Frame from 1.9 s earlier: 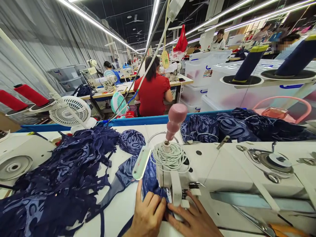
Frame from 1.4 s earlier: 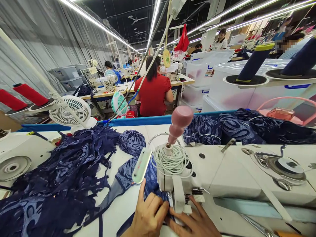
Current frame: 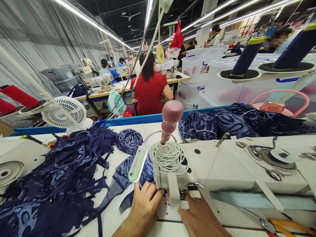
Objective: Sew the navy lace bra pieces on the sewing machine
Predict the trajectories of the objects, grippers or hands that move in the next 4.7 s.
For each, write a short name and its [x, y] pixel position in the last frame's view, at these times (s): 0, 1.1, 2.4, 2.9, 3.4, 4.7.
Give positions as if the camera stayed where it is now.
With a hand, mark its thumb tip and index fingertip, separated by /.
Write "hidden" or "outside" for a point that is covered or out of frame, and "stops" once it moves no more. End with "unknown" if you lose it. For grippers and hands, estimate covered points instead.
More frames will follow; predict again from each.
navy lace bra: [144, 174] [145, 175] [110, 235] [144, 216] [151, 210] [141, 209]
left hand: [154, 197]/[163, 190] [152, 202]/[165, 197] unknown
right hand: [179, 208]/[168, 200] [181, 206]/[167, 198] [125, 236]/[109, 236] unknown

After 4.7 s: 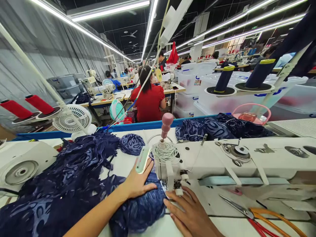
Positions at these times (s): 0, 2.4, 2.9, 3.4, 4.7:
navy lace bra: [144, 203] [132, 188] [134, 182] [150, 183] [148, 175]
left hand: [156, 188]/[155, 165] [148, 213]/[149, 200] [155, 211]/[156, 184] [162, 203]/[163, 172] [149, 199]/[162, 185]
right hand: [177, 210]/[166, 202] [169, 199]/[164, 193] [170, 214]/[166, 211] [167, 216]/[164, 218] [170, 204]/[162, 197]

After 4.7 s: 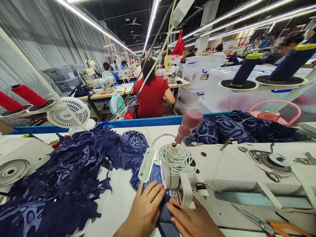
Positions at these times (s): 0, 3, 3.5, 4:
navy lace bra: [151, 178] outside outside outside
right hand: [177, 213]/[167, 204] outside outside outside

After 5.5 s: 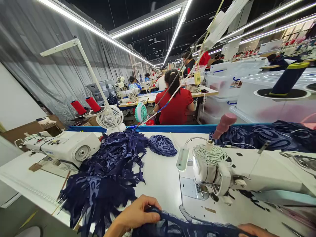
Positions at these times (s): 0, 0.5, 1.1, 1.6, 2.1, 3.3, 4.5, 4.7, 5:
navy lace bra: [185, 230] [218, 221] [206, 219] [203, 222] [201, 223] [204, 217] [200, 216] [201, 218] [200, 216]
left hand: [158, 220]/[160, 211] [161, 203]/[171, 202] outside/[212, 234] outside outside outside/[215, 231] outside/[215, 236] outside outside

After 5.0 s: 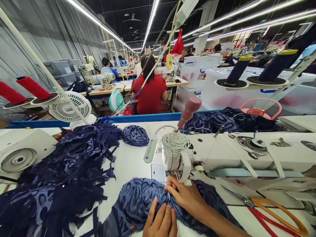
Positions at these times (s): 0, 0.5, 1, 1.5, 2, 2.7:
left hand: outside/[176, 213] [173, 215]/[175, 215] [174, 224]/[177, 215] [178, 221]/[175, 208] [173, 207]/[173, 197] [179, 224]/[174, 208]
right hand: [166, 186]/[169, 190] [166, 185]/[168, 190] [166, 188]/[168, 189] [183, 200]/[174, 197] [181, 202]/[172, 200] [181, 198]/[168, 196]

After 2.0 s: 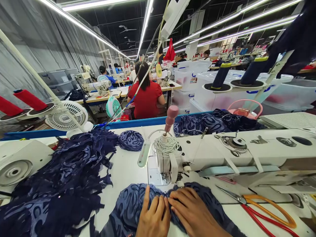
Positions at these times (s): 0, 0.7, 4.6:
left hand: [169, 209]/[169, 199] [174, 225]/[170, 210] [154, 185]/[156, 181]
right hand: [176, 203]/[168, 202] [177, 200]/[164, 198] [173, 223]/[163, 217]

